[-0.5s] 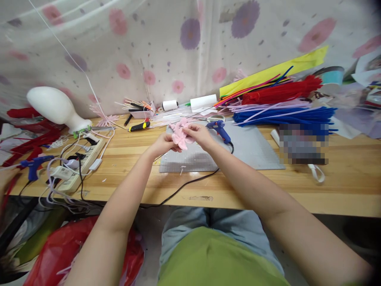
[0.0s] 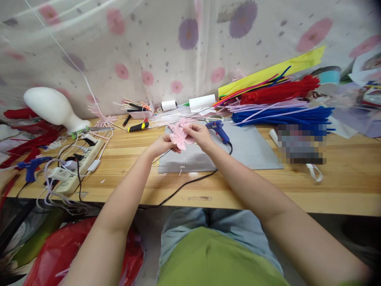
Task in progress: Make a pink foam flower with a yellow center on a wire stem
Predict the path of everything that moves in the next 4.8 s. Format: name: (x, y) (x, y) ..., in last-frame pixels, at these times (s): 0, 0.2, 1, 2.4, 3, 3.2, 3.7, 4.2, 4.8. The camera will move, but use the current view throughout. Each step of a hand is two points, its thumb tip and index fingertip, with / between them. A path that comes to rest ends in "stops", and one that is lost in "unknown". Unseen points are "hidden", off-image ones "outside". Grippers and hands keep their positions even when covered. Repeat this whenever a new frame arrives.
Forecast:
left hand: (185, 145)/(181, 146) (183, 149)/(180, 149) (179, 147)/(177, 147) (178, 148)/(176, 152) (178, 146)/(175, 149) (176, 145)/(175, 148) (173, 142)/(176, 146) (174, 141)/(176, 146) (181, 140)/(182, 139)
right hand: (181, 127)/(186, 133) (181, 132)/(185, 134) (183, 132)/(190, 136) (182, 132)/(185, 134) (182, 131)/(188, 134) (184, 135)/(185, 137) (182, 138)/(178, 129) (182, 135)/(181, 130) (187, 139)/(189, 135)

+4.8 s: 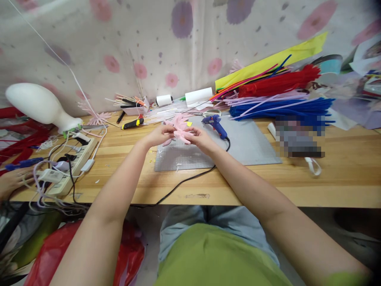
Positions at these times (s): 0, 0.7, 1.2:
pink flower on a wire stem: (180, 133) (181, 144) (181, 134)
left hand: (177, 136)/(178, 136) (174, 144)/(175, 146) (167, 127)/(168, 128)

